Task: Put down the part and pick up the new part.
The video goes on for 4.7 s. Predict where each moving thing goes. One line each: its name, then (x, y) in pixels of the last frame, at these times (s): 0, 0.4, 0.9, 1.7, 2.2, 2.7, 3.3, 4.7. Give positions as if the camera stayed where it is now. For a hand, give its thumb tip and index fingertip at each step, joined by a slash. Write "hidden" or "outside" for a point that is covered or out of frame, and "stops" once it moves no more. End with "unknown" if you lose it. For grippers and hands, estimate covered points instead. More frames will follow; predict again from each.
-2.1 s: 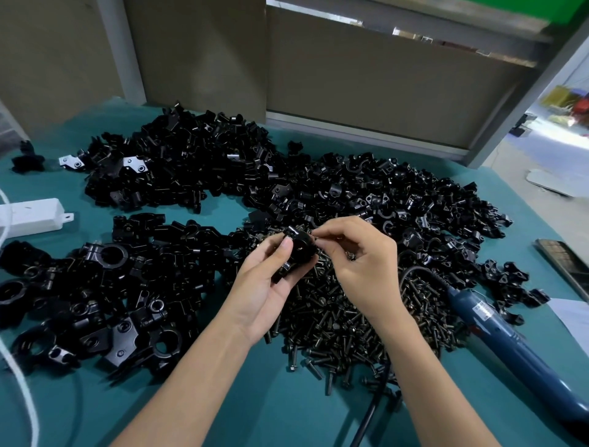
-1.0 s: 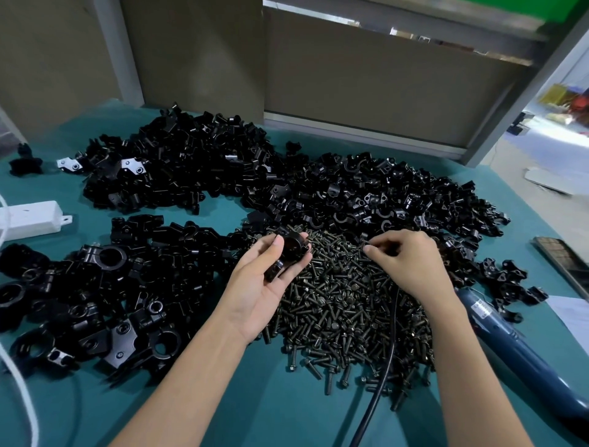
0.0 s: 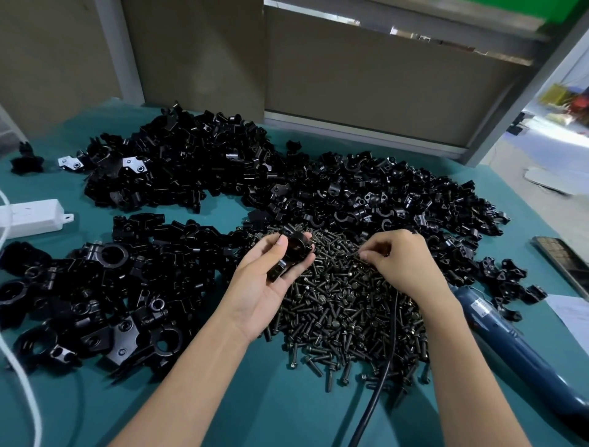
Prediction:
black ring clamp assembly: (292, 252) (295, 252) (297, 252) (303, 258) (301, 250) (293, 247) (304, 245) (294, 240)
dark metal bolt: (358, 253) (358, 250) (298, 231) (321, 229) (298, 237) hidden hidden hidden
left hand: (286, 239)/(294, 236) (289, 241)/(295, 244) (289, 239)/(301, 232) (297, 246)/(307, 239) (299, 245)/(307, 232) (288, 240)/(297, 233) (291, 237)/(308, 230) (286, 235)/(292, 226)
right hand: (364, 249)/(359, 251) (361, 256)/(354, 247) (307, 233)/(302, 226) (328, 223)/(327, 217) (310, 233)/(303, 225) (333, 237)/(335, 227) (303, 242)/(310, 227) (292, 249)/(313, 229)

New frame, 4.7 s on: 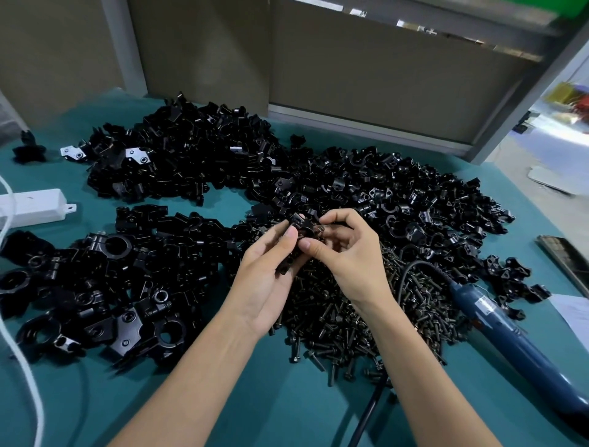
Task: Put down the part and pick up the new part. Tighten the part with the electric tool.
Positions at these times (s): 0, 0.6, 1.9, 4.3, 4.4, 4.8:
blue electric screwdriver: (525, 353) (525, 353) (525, 353) hidden (495, 141) (433, 102)
black ring clamp assembly: (299, 234) (296, 237) (286, 240) (282, 244) stops
left hand: (291, 229)/(297, 220) (289, 225)/(298, 224) (306, 243)/(303, 227) (301, 236)/(299, 234) (301, 236)/(301, 235) (304, 243)/(299, 236)
right hand: (297, 243)/(318, 223) (291, 251)/(308, 222) (345, 221)/(336, 210) unknown

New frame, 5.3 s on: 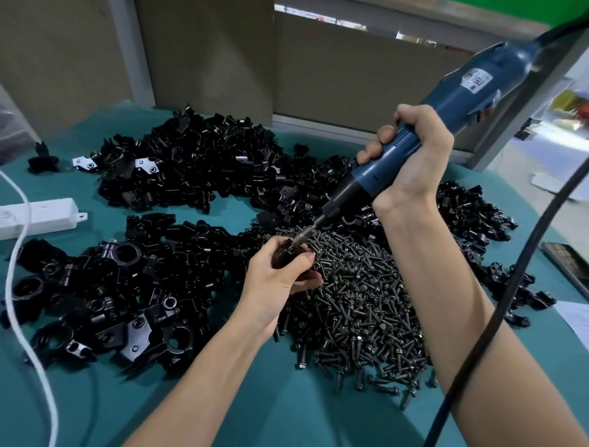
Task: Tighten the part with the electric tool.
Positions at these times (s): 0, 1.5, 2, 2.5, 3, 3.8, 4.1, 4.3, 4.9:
blue electric screwdriver: (420, 131) (413, 142) (410, 141) (411, 146) (424, 119) (458, 116) (456, 115) (454, 116) (441, 115)
black ring clamp assembly: (287, 255) (292, 260) (290, 259) (290, 259) (304, 262) (300, 256) stops
left hand: (312, 256)/(305, 252) (315, 263)/(308, 260) (315, 261)/(306, 258) (312, 260)/(305, 258) (329, 268)/(326, 254) (328, 267)/(324, 245) (328, 268)/(324, 245) (328, 267)/(324, 244) (323, 267)/(314, 243)
right hand: (385, 113)/(393, 124) (377, 122)/(386, 134) (376, 122)/(385, 132) (378, 125)/(387, 135) (385, 106)/(383, 105) (415, 107)/(409, 106) (413, 106)/(411, 106) (412, 105)/(409, 108) (401, 109)/(401, 112)

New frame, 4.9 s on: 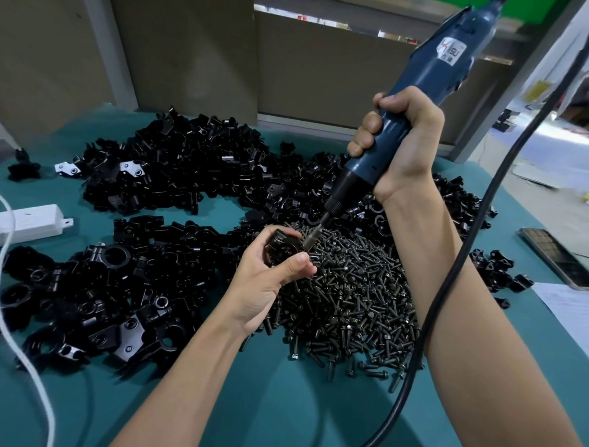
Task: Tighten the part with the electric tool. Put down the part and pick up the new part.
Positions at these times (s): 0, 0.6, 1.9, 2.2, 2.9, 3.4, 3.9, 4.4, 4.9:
blue electric screwdriver: (405, 112) (403, 115) hidden hidden (506, 319) (503, 310) (516, 334) stops
black ring clamp assembly: (285, 249) (284, 249) (278, 247) (206, 220) hidden hidden hidden hidden hidden
black clamp body: hidden hidden hidden hidden hidden (234, 253) (229, 239) (293, 240) (293, 242)
left hand: (311, 259)/(302, 238) (310, 261)/(302, 240) (301, 254)/(294, 233) (209, 229)/(202, 209) (220, 240)/(210, 224) (238, 255)/(240, 252) (237, 234)/(238, 226) (298, 251)/(294, 218) (296, 241)/(298, 224)

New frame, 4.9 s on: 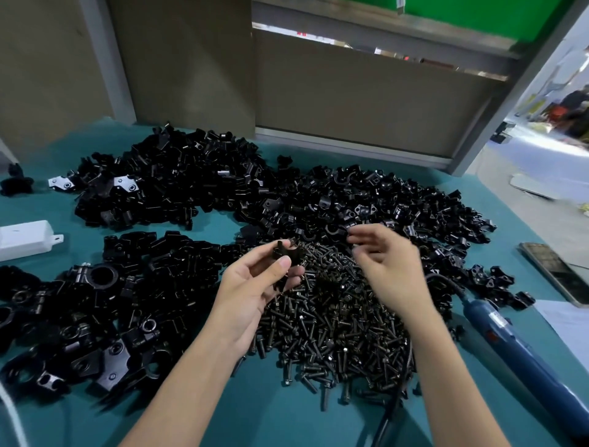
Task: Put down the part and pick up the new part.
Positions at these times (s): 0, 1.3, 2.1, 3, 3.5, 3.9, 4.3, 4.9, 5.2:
black half-ring clamp cap: hidden hidden hidden hidden (417, 263) (406, 237) (485, 255) hidden hidden
right hand: (355, 250)/(347, 229) (450, 230)/(441, 222) (417, 257)/(413, 249) (481, 273)/(468, 260) (393, 261)/(392, 261) (419, 233)/(400, 232) (474, 257)/(475, 261) (378, 245)/(375, 243) (399, 231)/(392, 229)

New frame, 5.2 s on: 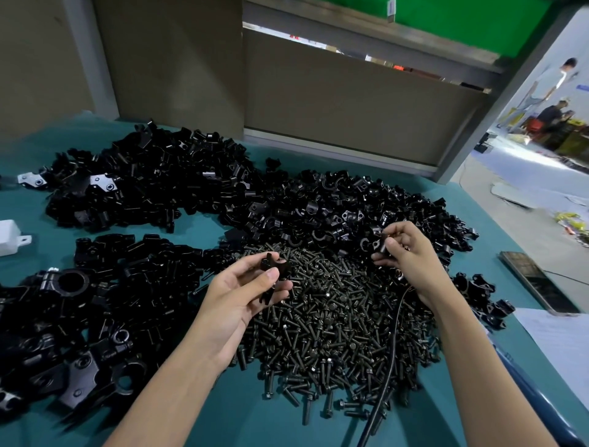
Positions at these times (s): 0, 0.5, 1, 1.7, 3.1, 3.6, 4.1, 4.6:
black half-ring clamp cap: hidden hidden hidden hidden (339, 235) (342, 235) (340, 235) (279, 254)
right hand: (387, 239)/(379, 236) (364, 252)/(355, 240) (371, 243)/(358, 224) (348, 249)/(355, 222) (371, 252)/(366, 238) (340, 240)/(335, 230) (348, 235)/(341, 221) (291, 257)/(284, 248)

